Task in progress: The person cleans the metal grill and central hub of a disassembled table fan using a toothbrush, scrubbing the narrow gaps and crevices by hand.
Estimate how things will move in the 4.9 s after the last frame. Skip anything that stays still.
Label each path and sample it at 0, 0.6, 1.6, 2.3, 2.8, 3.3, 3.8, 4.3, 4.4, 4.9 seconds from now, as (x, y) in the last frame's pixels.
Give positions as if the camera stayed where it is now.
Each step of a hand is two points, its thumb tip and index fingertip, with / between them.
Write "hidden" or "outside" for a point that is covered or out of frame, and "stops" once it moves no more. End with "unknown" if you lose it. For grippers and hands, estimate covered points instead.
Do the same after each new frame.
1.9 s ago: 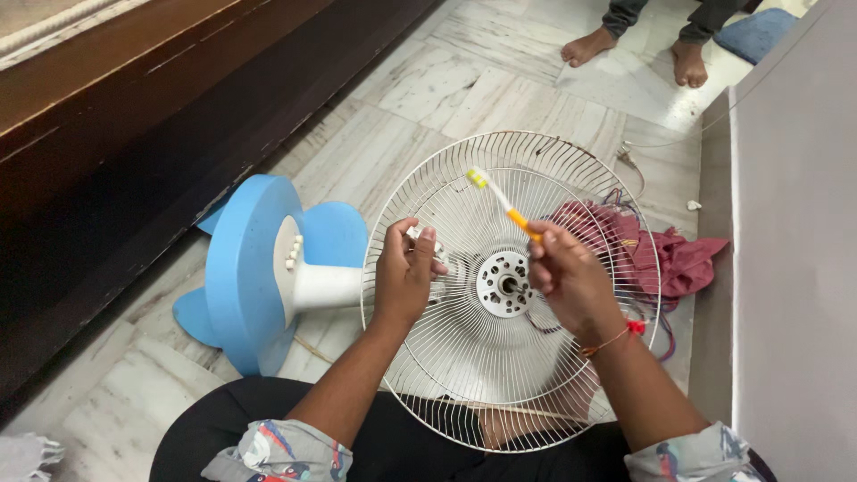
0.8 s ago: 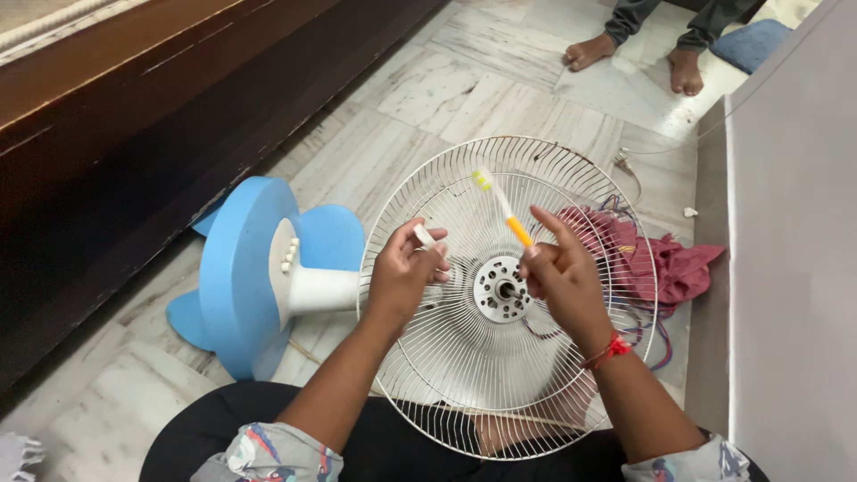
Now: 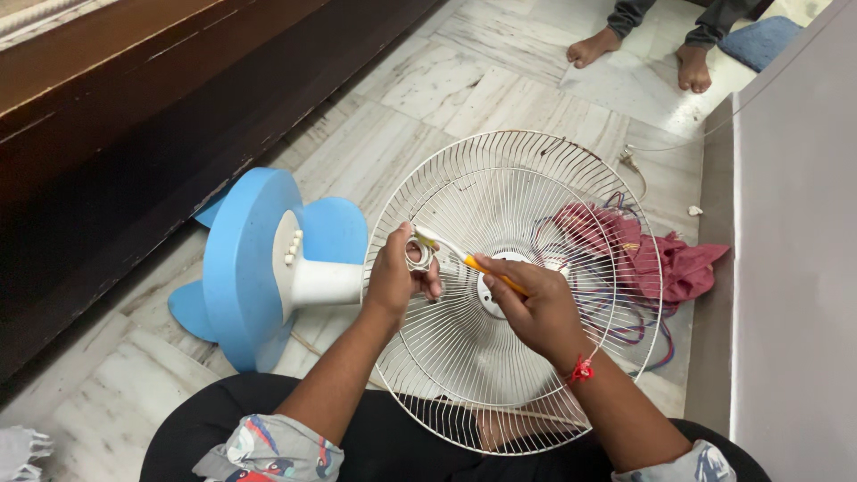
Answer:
orange and white toothbrush: (471, 262) (472, 264) (463, 270) (488, 261) (477, 265) (460, 276) (474, 269) (465, 276) (462, 274) (475, 265)
white plastic lock nut: (419, 253) (416, 251) (425, 261) (431, 254) (418, 248) (414, 249) (425, 252) (420, 252) (420, 248) (426, 237)
left hand: (400, 227)/(434, 251) (399, 227)/(430, 233) (398, 226)/(436, 253) (399, 219)/(447, 246) (387, 215)/(429, 234) (387, 215)/(424, 234) (404, 218)/(436, 242) (402, 218)/(431, 241) (403, 216)/(431, 235) (412, 214)/(440, 216)
right hand: (486, 281)/(476, 258) (483, 283)/(477, 263) (473, 287)/(469, 270) (499, 273)/(496, 257) (487, 278)/(486, 260) (472, 291)/(469, 277) (484, 279)/(487, 270) (476, 283)/(474, 279) (478, 279)/(474, 287) (489, 277)/(486, 282)

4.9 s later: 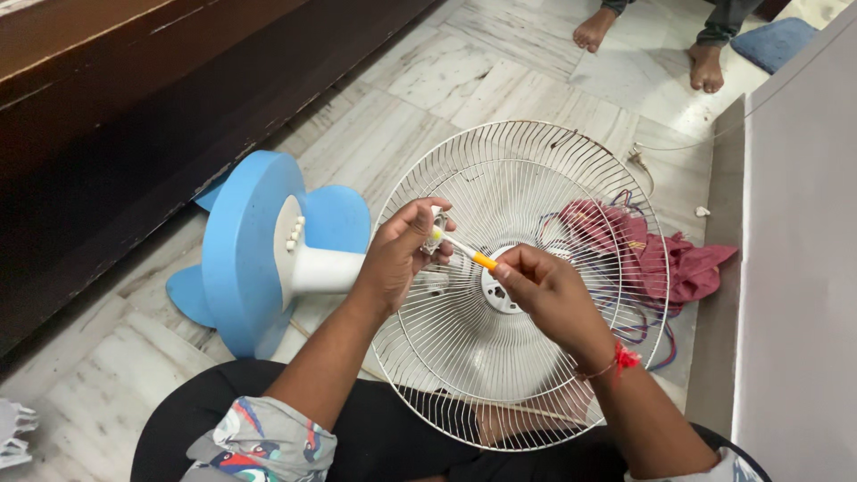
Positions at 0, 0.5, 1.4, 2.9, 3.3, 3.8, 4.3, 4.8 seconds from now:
orange and white toothbrush: (482, 260) (490, 249) (487, 245) (494, 246) (488, 251) (481, 257) (484, 252) (477, 263)
right hand: (497, 272)/(492, 278) (514, 253)/(500, 279) (498, 257)/(499, 252) (507, 261)/(502, 239) (504, 264)/(495, 247) (498, 268)/(492, 252) (494, 265)/(493, 247) (488, 277)/(489, 258)

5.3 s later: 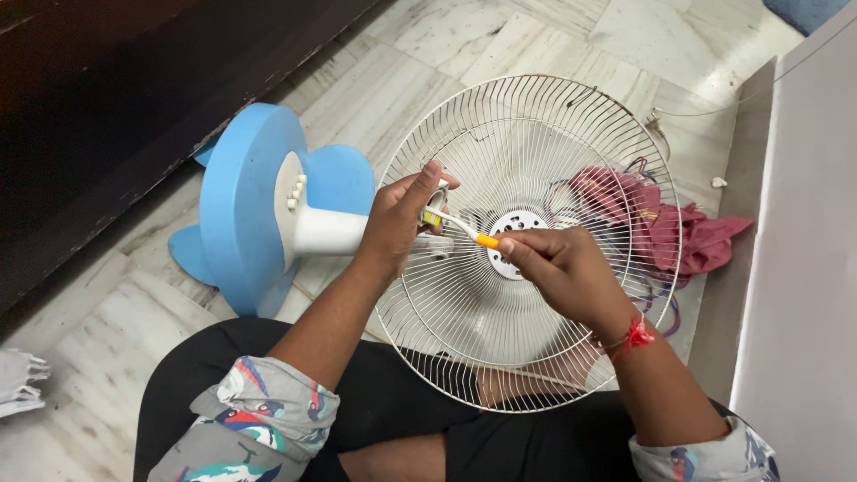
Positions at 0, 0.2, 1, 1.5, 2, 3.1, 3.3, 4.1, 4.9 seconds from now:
orange and white toothbrush: (483, 240) (484, 239) (487, 230) (496, 228) (497, 227) (491, 246) (486, 248) (485, 238) (547, 193)
white plastic lock nut: (437, 205) (435, 200) (442, 196) (436, 193) (441, 198) (448, 209) (447, 202) (445, 194) (452, 186)
left hand: (430, 165)/(456, 190) (425, 164)/(456, 185) (430, 160)/(461, 180) (426, 161)/(457, 176) (438, 164)/(463, 178) (447, 178)/(466, 192) (444, 174)/(465, 190) (438, 164)/(464, 185) (451, 174)/(460, 172)
right hand: (505, 249)/(497, 252) (509, 241)/(495, 263) (504, 240)/(500, 274) (518, 230)/(521, 265) (511, 242)/(512, 238) (510, 251)/(508, 257) (508, 253)/(494, 277) (503, 239)/(487, 270) (559, 208)/(570, 190)

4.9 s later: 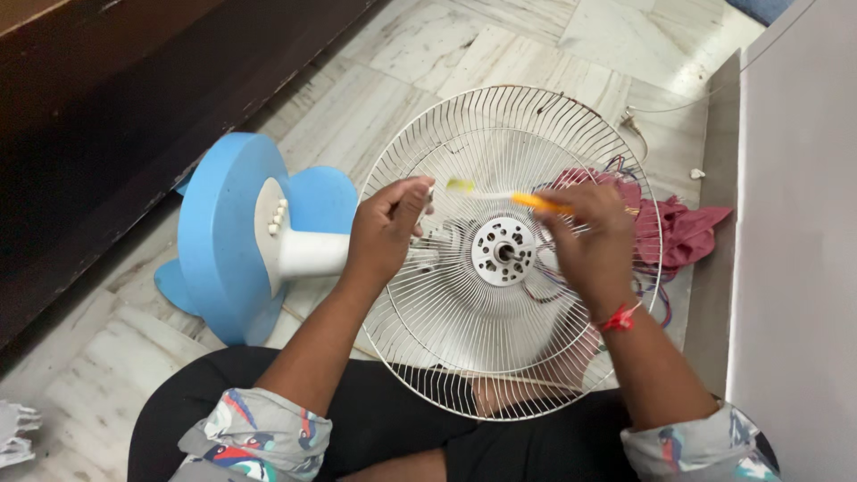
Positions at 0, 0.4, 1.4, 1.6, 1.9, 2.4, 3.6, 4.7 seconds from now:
orange and white toothbrush: (520, 198) (558, 169) hidden hidden hidden (537, 188) hidden (668, 174)
white plastic lock nut: (427, 198) (440, 219) (150, 449) outside outside (149, 425) (157, 416) hidden
left hand: (424, 186)/(434, 183) (453, 243)/(447, 180) (215, 449)/(87, 430) outside (142, 476)/outside (177, 425)/(114, 404) (185, 416)/(107, 393) (435, 250)/(364, 193)
right hand: (532, 211)/(542, 193) (567, 192)/(568, 194) (498, 230)/(501, 230) (477, 242)/(478, 241) (492, 234)/(492, 232) (551, 221)/(549, 219) unknown

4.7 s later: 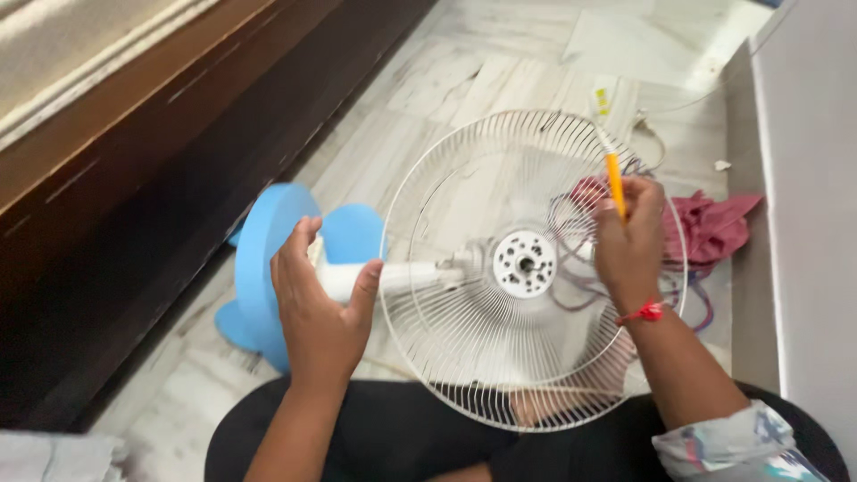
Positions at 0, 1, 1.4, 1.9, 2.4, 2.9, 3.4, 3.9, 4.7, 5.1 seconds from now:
orange and white toothbrush: (612, 161) (635, 199) (598, 195) (597, 194) (598, 196) (604, 198) (609, 193) (613, 188) (615, 183) (625, 173)
round white wire fan grill: (524, 264) (496, 271) (488, 260) (479, 225) (474, 228) (472, 224) (473, 222) (474, 219) (477, 215) (480, 207)
blue and white table fan body: (368, 280) (334, 279) (324, 267) (297, 262) stops
left hand: (381, 265)/(307, 222) (362, 298)/(332, 257) (349, 280)/(329, 246) (326, 263)/(311, 233) (331, 260)/(314, 232) (337, 267)/(357, 253) (367, 278)/(358, 254) (369, 280)/(358, 258) (371, 279)/(361, 252) (372, 278)/(360, 249)
right hand: (610, 200)/(627, 183) (623, 196)/(623, 216) (601, 203)/(606, 223) (606, 195)/(597, 212) (605, 195)/(594, 214) (609, 195)/(596, 214) (614, 192)/(601, 208) (617, 189)/(600, 205) (622, 185)/(606, 200) (630, 177)/(614, 190)

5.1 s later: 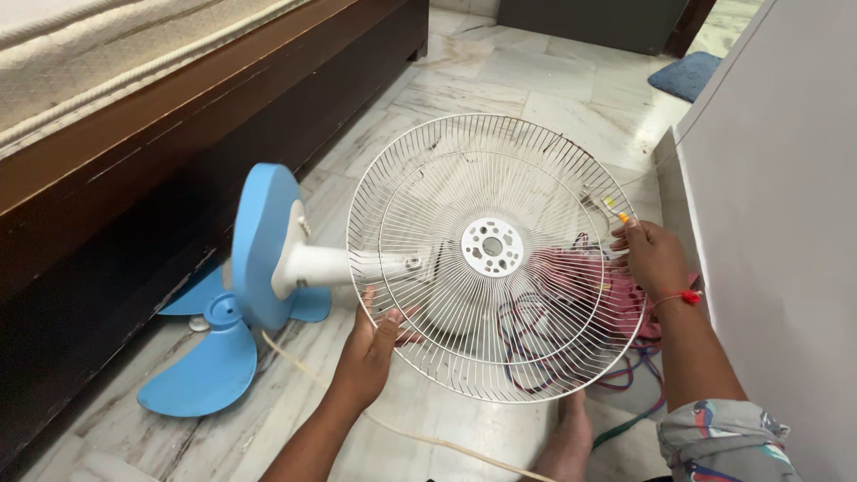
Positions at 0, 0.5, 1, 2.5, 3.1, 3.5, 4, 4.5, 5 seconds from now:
orange and white toothbrush: (625, 218) (621, 234) (619, 230) (593, 268) (599, 269) (608, 273) (601, 255) (608, 277) (466, 293)
round white wire fan grill: (493, 246) (492, 254) (496, 254) (462, 306) (469, 298) (469, 295) (458, 278) (449, 320) (469, 397)
left hand: (392, 310)/(376, 283) (394, 307)/(379, 281) (428, 352)/(443, 333) (277, 281)/(324, 297) (332, 264)/(351, 287) (333, 244)/(347, 273) (312, 223)/(329, 250) (330, 250)/(339, 265) (375, 272)/(374, 293)
right hand: (631, 222)/(616, 234) (626, 232)/(611, 246) (631, 229)/(614, 245) (601, 274)/(586, 286) (601, 273)/(587, 282) (618, 267)/(598, 283) (617, 244)/(597, 275) (620, 260)/(605, 295) (494, 304)/(484, 298)

